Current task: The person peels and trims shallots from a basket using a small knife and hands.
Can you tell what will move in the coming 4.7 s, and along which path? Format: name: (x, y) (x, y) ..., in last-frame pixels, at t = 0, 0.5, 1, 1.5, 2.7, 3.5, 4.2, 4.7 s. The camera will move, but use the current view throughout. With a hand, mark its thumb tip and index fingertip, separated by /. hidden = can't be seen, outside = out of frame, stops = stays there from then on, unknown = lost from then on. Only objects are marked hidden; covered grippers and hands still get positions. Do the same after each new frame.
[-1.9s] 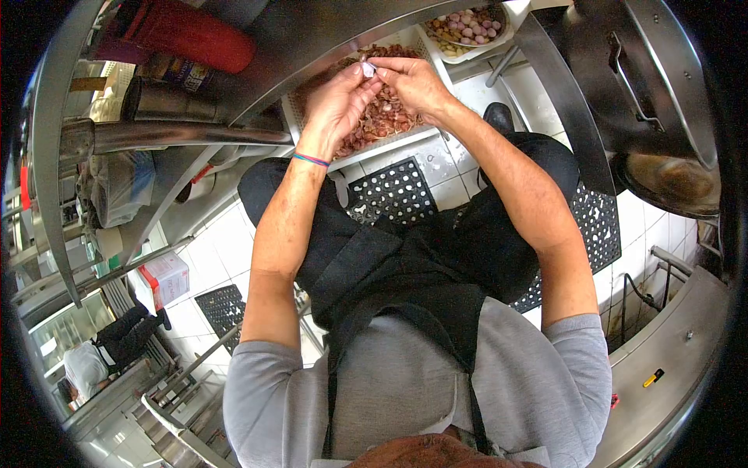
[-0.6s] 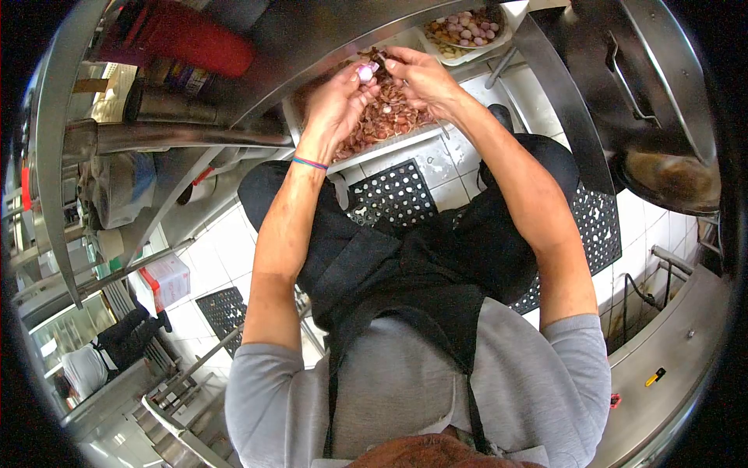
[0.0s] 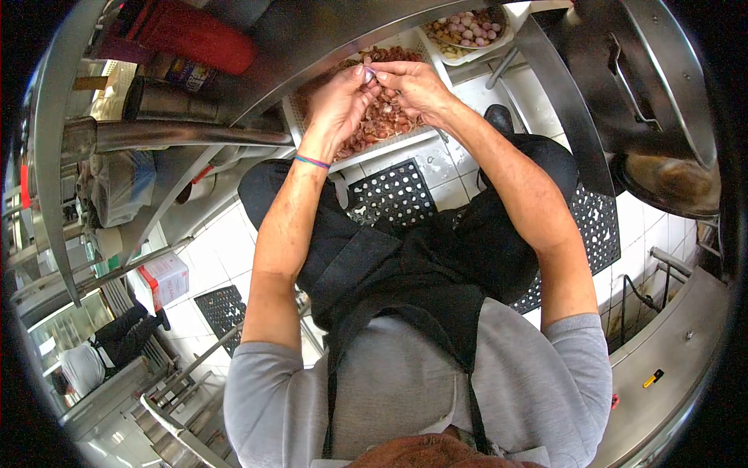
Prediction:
small metal knife: (379, 74) (393, 63) (387, 70) (380, 78) (374, 79) (377, 78) (390, 61) (376, 69)
right hand: (381, 74)/(371, 71) (396, 60)/(388, 57) (389, 74)/(389, 66) (376, 83)/(375, 72) (374, 87)/(368, 73) (377, 78)/(370, 69) (390, 61)/(386, 54) (374, 72)/(367, 66)

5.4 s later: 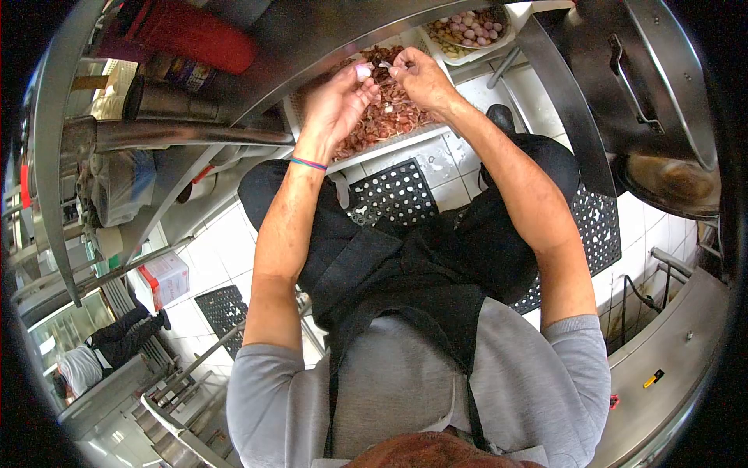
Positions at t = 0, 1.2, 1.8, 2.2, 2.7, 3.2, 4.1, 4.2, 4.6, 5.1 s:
small metal knife: (389, 67) (384, 72) (436, 107) (489, 115) (425, 90) (428, 90) (432, 89) (433, 88) (437, 89) (439, 87)
pale purple shallot: (362, 71) (361, 74) (393, 77) hidden hidden hidden hidden hidden hidden hidden
left hand: (350, 70)/(363, 64) (344, 69)/(359, 66) (384, 69)/(395, 69) (490, 99)/(514, 129) unknown
right hand: (391, 71)/(391, 62) (386, 77)/(389, 65) (442, 123)/(442, 118) (481, 88)/(483, 77) (444, 102)/(436, 86) (442, 99)/(431, 84) (443, 98)/(435, 84) (444, 97)/(437, 84) (450, 96)/(445, 83) (444, 103)/(451, 89)

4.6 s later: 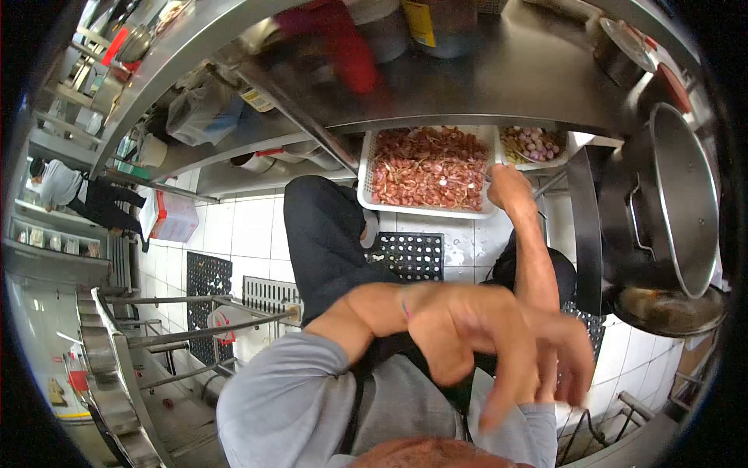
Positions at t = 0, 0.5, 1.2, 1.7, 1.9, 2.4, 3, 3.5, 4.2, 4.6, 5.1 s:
small metal knife: (489, 179) (491, 178) (519, 187) (510, 183) (509, 183) (509, 185) (508, 182) (507, 181) (475, 159) (458, 156) (445, 150)
reddish shallot with dry stem: hidden hidden hidden hidden hidden hidden hidden hidden (428, 158) (444, 155) (447, 145)
left hand: (428, 371)/(498, 413) (407, 183)/(406, 178) (424, 170)/(426, 163) (393, 172)/(396, 164) (391, 171)/(392, 162) (385, 175)/(387, 168) (397, 176)/(398, 167) (406, 174)/(403, 172) (429, 163)/(423, 156) (443, 151)/(448, 149) (438, 140)/(447, 139)
right hand: (495, 188)/(496, 177) (489, 191)/(499, 183) (504, 177)/(502, 175) (496, 174)/(495, 171) (495, 172)/(494, 171) (495, 173)/(493, 172) (495, 172)/(493, 172) (496, 171)/(494, 168) (479, 162)/(483, 165) (461, 158)/(462, 150) (448, 153)/(452, 143)

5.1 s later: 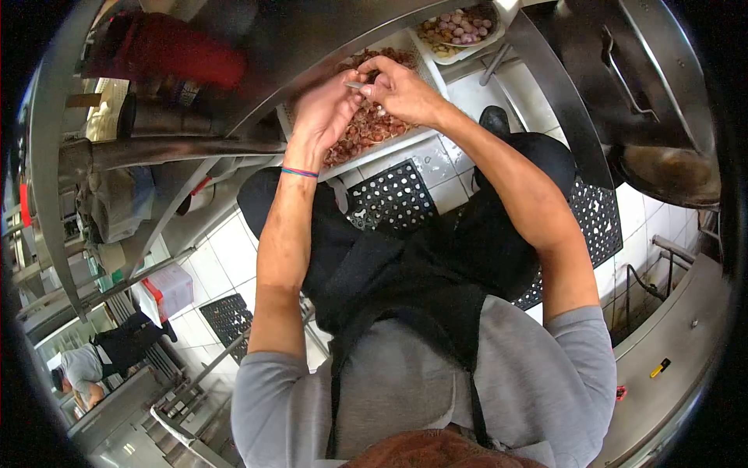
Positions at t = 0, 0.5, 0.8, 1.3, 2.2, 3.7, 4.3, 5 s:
small metal knife: (360, 87) (354, 83) (354, 84) (360, 84) (363, 87) (365, 77) (390, 75) (386, 55)
reddish shallot with dry stem: (360, 80) (355, 78) (355, 78) (359, 78) (352, 86) (364, 84) (371, 77) (344, 75)
right hand: (365, 88)/(364, 74) (359, 87)/(358, 76) (361, 89)/(360, 79) (365, 85)/(359, 81) (368, 90)/(354, 76) (369, 80)/(367, 75) (387, 66)/(384, 72) (385, 51)/(386, 66)

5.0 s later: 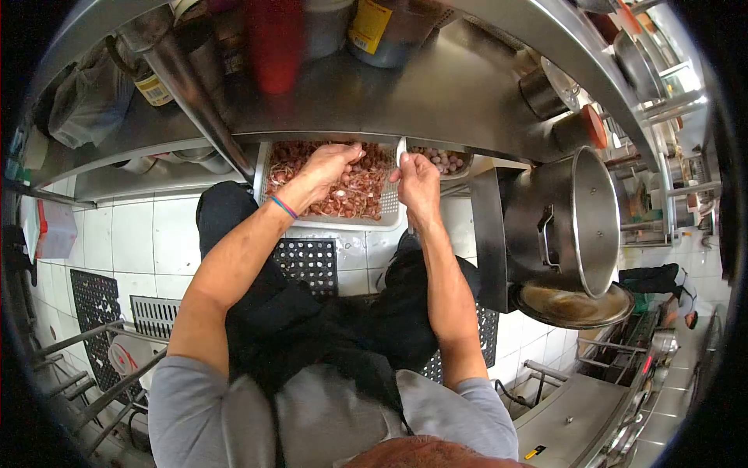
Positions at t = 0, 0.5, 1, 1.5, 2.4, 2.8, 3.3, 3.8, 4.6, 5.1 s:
small metal knife: (402, 159) (412, 144) (419, 146) (420, 148) (429, 154) (431, 154) (423, 151) (413, 139) (380, 172) (372, 172)
reddish shallot with dry stem: (359, 152) (363, 158) (368, 161) (367, 162) (363, 159) (364, 161) stops
right hand: (404, 156)/(396, 166) (411, 146)/(408, 156) (416, 147)/(412, 154) (416, 150)/(410, 158) (436, 151)/(425, 155) (431, 162)/(435, 149) (420, 166)/(424, 153) (413, 152)/(417, 142) (385, 173)/(377, 169) (371, 177)/(372, 163)

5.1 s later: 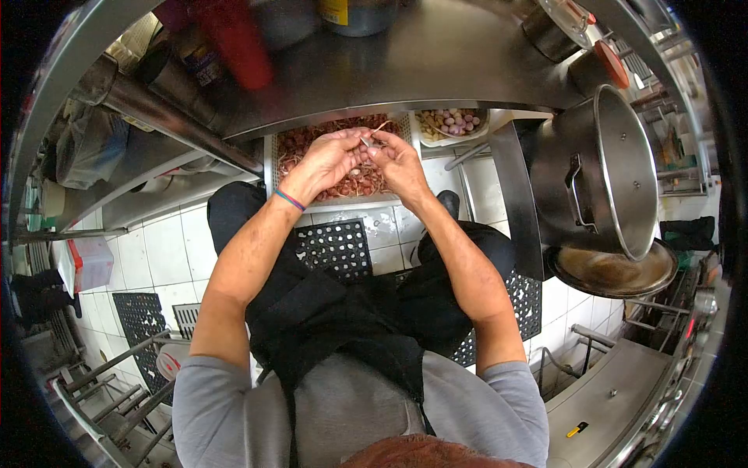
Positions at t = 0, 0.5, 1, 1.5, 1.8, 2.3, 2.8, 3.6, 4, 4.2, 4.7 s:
small metal knife: (372, 146) (371, 147) (371, 147) (372, 140) (375, 143) (375, 150) (384, 143) (379, 158) (379, 158) (381, 157) (388, 156)
left hand: (356, 133)/(368, 131) (359, 135)/(370, 132) (358, 135)/(369, 135) (364, 138)/(374, 138) (359, 131)/(370, 129) (356, 131)/(365, 131) (359, 134)/(369, 131) (355, 133)/(363, 132) (360, 136)/(367, 135) (366, 143)/(370, 142) (373, 142)/(374, 140)
right hand: (371, 152)/(370, 137) (370, 150)/(368, 139) (372, 151)/(367, 136) (370, 145)/(370, 139) (370, 138)/(368, 135) (376, 145)/(367, 139) (388, 140)/(382, 135) (375, 148)/(370, 133) (375, 147)/(367, 136) (379, 146)/(372, 142) (387, 140)/(382, 141)

